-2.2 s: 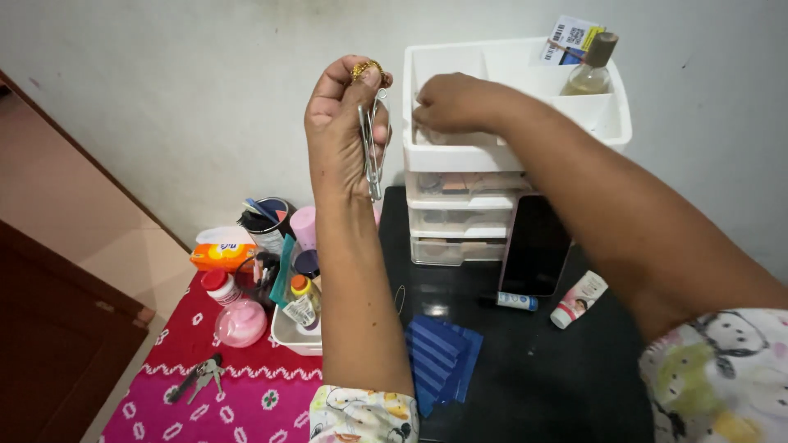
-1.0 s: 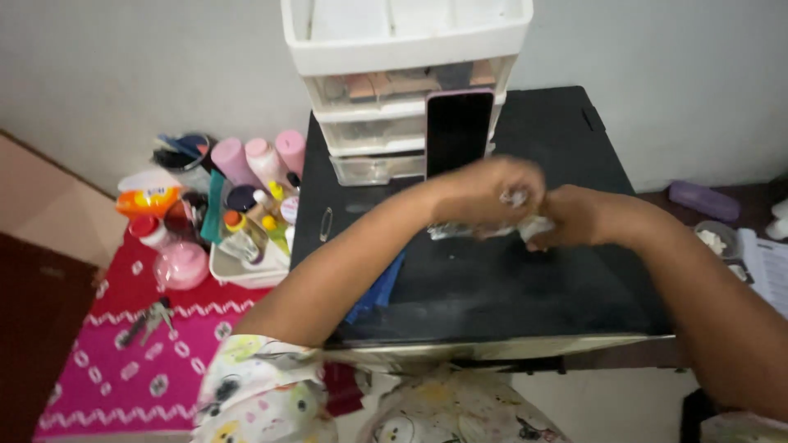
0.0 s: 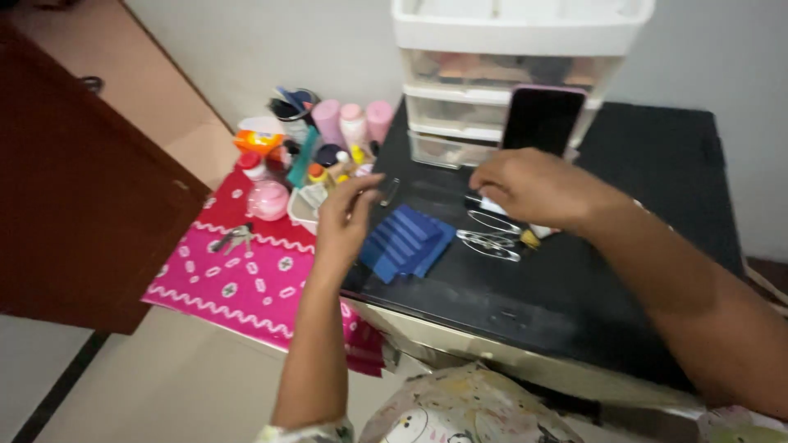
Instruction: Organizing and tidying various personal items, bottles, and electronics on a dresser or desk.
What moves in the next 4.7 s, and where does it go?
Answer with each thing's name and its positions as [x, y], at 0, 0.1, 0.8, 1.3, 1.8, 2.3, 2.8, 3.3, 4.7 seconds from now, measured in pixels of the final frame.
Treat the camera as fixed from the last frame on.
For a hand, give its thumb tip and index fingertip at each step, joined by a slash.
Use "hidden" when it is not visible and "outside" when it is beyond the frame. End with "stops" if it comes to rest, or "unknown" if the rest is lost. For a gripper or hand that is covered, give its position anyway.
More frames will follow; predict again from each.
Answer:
bunch of large silver safety pins: [491, 237] [491, 237] [491, 237] [491, 237] [491, 237] [491, 237] [491, 237] [491, 237] [476, 244]
single silver safety pin: [390, 191] [390, 191] [369, 195] [359, 176] [425, 190] [432, 174] [475, 169] [480, 180] [459, 191]
left hand: [376, 197]/[382, 183] [340, 212]/[344, 200] [333, 237]/[336, 225] [376, 221]/[372, 202] [418, 212]/[443, 228] [432, 202]/[452, 229] [472, 230]/[475, 221] [457, 236]/[468, 222] [435, 211]/[439, 210]
right hand: [480, 195]/[476, 187] [443, 196]/[438, 190] [382, 199]/[378, 193] [370, 186]/[361, 168] [434, 201]/[415, 190] [455, 196]/[428, 193] [467, 179]/[466, 187] [484, 155]/[468, 182] [469, 201]/[462, 191]

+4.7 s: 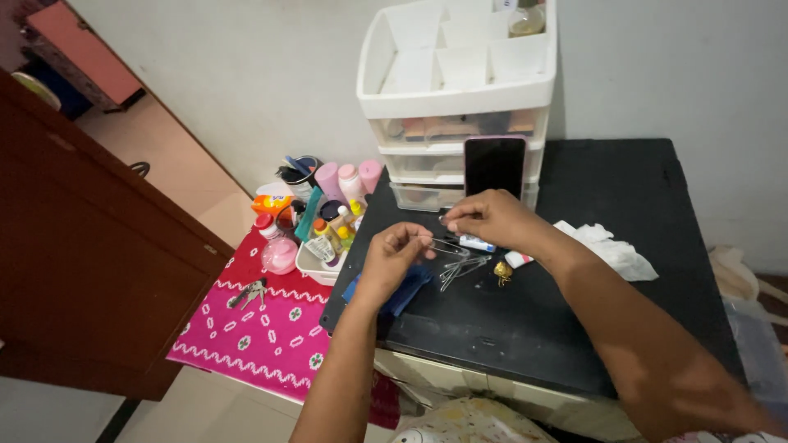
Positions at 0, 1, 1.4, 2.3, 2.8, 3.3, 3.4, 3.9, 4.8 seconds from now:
bunch of large silver safety pins: [458, 263] [448, 289] [448, 289] [420, 257] [434, 230] outside [373, 8] [396, 60] [363, 76]
single silver safety pin: [443, 219] [443, 207] [429, 209] [388, 187] hidden hidden hidden hidden hidden
left hand: [424, 239]/[429, 238] [427, 225]/[450, 228] [434, 228]/[442, 234] [380, 180]/[387, 174] [423, 233]/[419, 212] [408, 274]/[401, 252] [410, 276]/[404, 254] [406, 279]/[399, 258] [412, 279]/[406, 262]
right hand: [452, 227]/[447, 219] [447, 210]/[438, 211] [439, 223]/[421, 210] [436, 276]/[410, 262] [447, 207]/[425, 212] [395, 29]/outside [395, 26]/outside [415, 66]/[408, 49] [392, 103]/[377, 86]

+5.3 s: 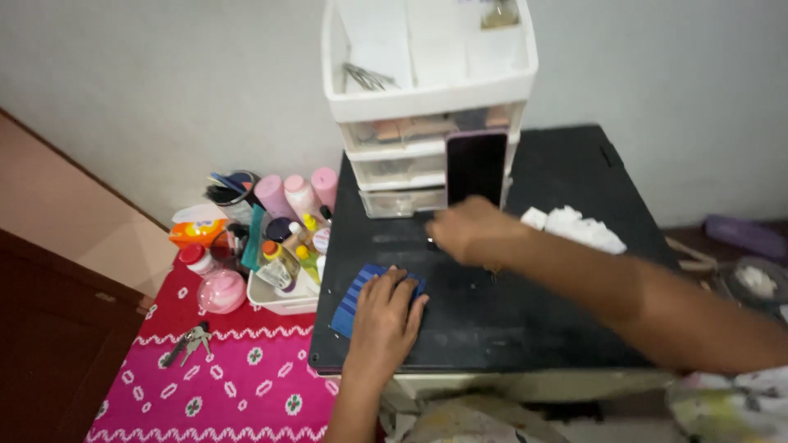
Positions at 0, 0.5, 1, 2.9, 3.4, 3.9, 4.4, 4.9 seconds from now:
small gold brooch: [496, 270] [496, 270] [496, 270] [496, 270] [496, 270] [503, 248] [461, 176] [416, 99]
pink and white cream tube: [532, 219] [532, 219] [532, 219] [507, 219] [267, 304] [189, 368] [199, 376] [197, 374]
small blue and white bottle with black cap: [433, 239] [442, 250] outside hidden hidden hidden hidden outside
left hand: [423, 300]/[413, 281] [428, 302]/[416, 281] [428, 312]/[418, 290] [488, 242]/[490, 230] [272, 302]/[258, 293] [198, 383]/[198, 392] [194, 386]/[177, 399] [286, 317]/[269, 309]
right hand: [449, 239]/[449, 238] [445, 256]/[441, 240] outside unknown

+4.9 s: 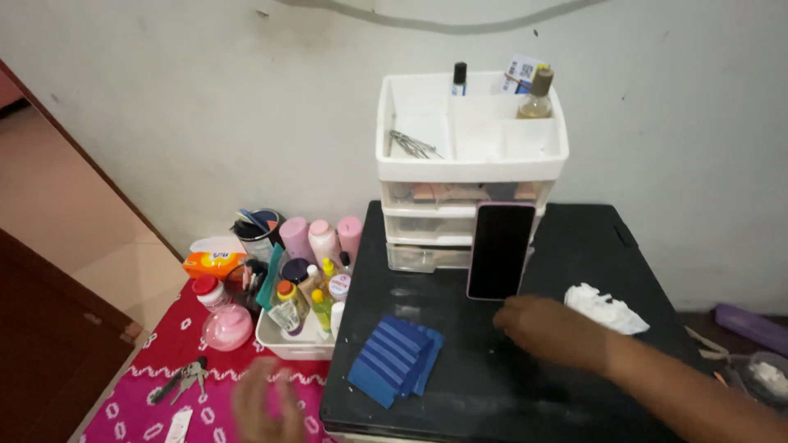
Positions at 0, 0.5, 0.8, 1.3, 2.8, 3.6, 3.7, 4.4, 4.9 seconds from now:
small gold brooch: [424, 165] [401, 101] [400, 110] [398, 121] [398, 121] hidden hidden hidden hidden
crumpled white tissue: [603, 309] [603, 309] [603, 309] [603, 309] [633, 378] outside outside outside outside
left hand: [285, 373]/[271, 364] [423, 373]/[414, 348] [427, 379]/[416, 350] [420, 378]/[409, 349] [449, 386]/[420, 342] [555, 431]/[544, 397] outside outside outside
right hand: [508, 331]/[495, 320] [407, 104]/[404, 102] [402, 114]/[400, 111] [417, 83]/[390, 71] [639, 402]/[612, 380] outside outside outside outside

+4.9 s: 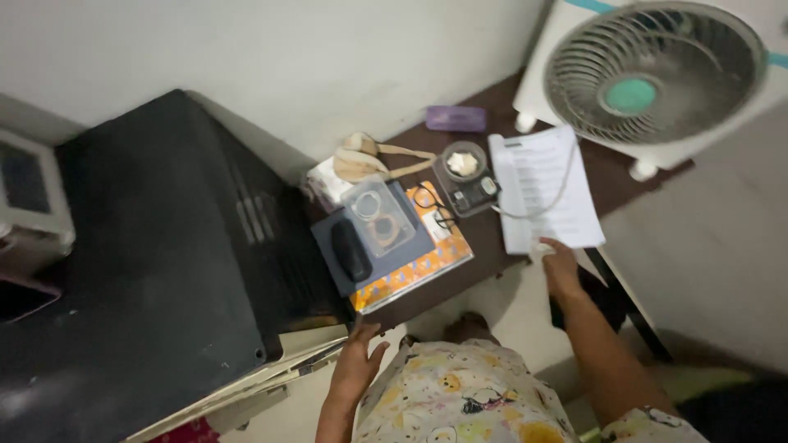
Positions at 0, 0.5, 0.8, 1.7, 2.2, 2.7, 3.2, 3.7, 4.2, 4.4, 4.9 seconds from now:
crumpled white tissue: [540, 251] [536, 164] [553, 177] stops
black-framed eyeglasses: [433, 208] [433, 208] [433, 208] [429, 255] [439, 274] [464, 295] [472, 289] [503, 279] [450, 250] [438, 268] [473, 264]
black glasses case: [351, 250] [351, 250] [351, 250] [351, 250] [351, 250] [351, 250] [351, 250] [343, 248] [421, 271] [412, 293] [414, 294]
left hand: [387, 343]/[377, 325] [381, 295]/[365, 282] [380, 266]/[348, 258] [404, 264]/[391, 249] [406, 281]/[394, 264] [442, 319]/[437, 303] [424, 285]/[407, 274] [363, 253]/[324, 255] [400, 274]/[397, 259] [431, 299]/[400, 269] [412, 290]/[402, 283]
right hand: [544, 260]/[537, 238] [536, 178]/[536, 151] [507, 219]/[494, 202] [470, 226]/[455, 223] [474, 232]/[454, 226] [478, 233]/[456, 241] [481, 302]/[464, 297] [501, 283]/[490, 262] [435, 261]/[429, 257] [426, 287]/[422, 277] [449, 255]/[444, 255]

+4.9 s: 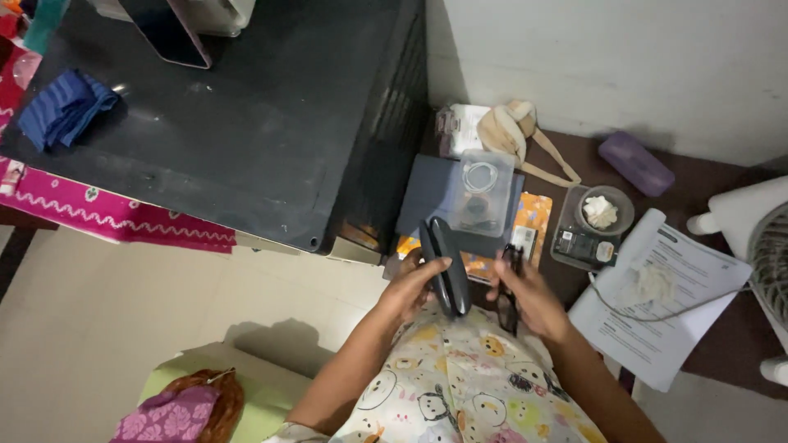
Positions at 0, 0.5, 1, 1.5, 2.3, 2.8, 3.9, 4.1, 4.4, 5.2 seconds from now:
black-framed eyeglasses: [508, 287] [482, 255] [422, 234] [436, 225] [453, 257] hidden hidden hidden hidden hidden
black glasses case: [445, 267] [453, 260] [418, 250] [435, 265] [442, 272] [460, 270] [121, 210] [129, 169] [133, 141] [134, 137]
left hand: [446, 263]/[442, 251] [455, 275]/[448, 242] [433, 278]/[426, 247] [443, 272]/[436, 251] [444, 287]/[433, 255] [429, 289]/[418, 259] [125, 206]/[93, 179] [103, 133]/[113, 135] [109, 105]/[95, 107] [463, 244]/[446, 227]
right hand: [500, 264]/[494, 260] [485, 242]/[469, 226] [434, 246]/[433, 221] [441, 245]/[441, 218] [468, 281]/[471, 254] [500, 276]/[484, 253] [402, 294]/[394, 282] [453, 273]/[451, 265] [496, 266]/[493, 259] [499, 228]/[501, 230]

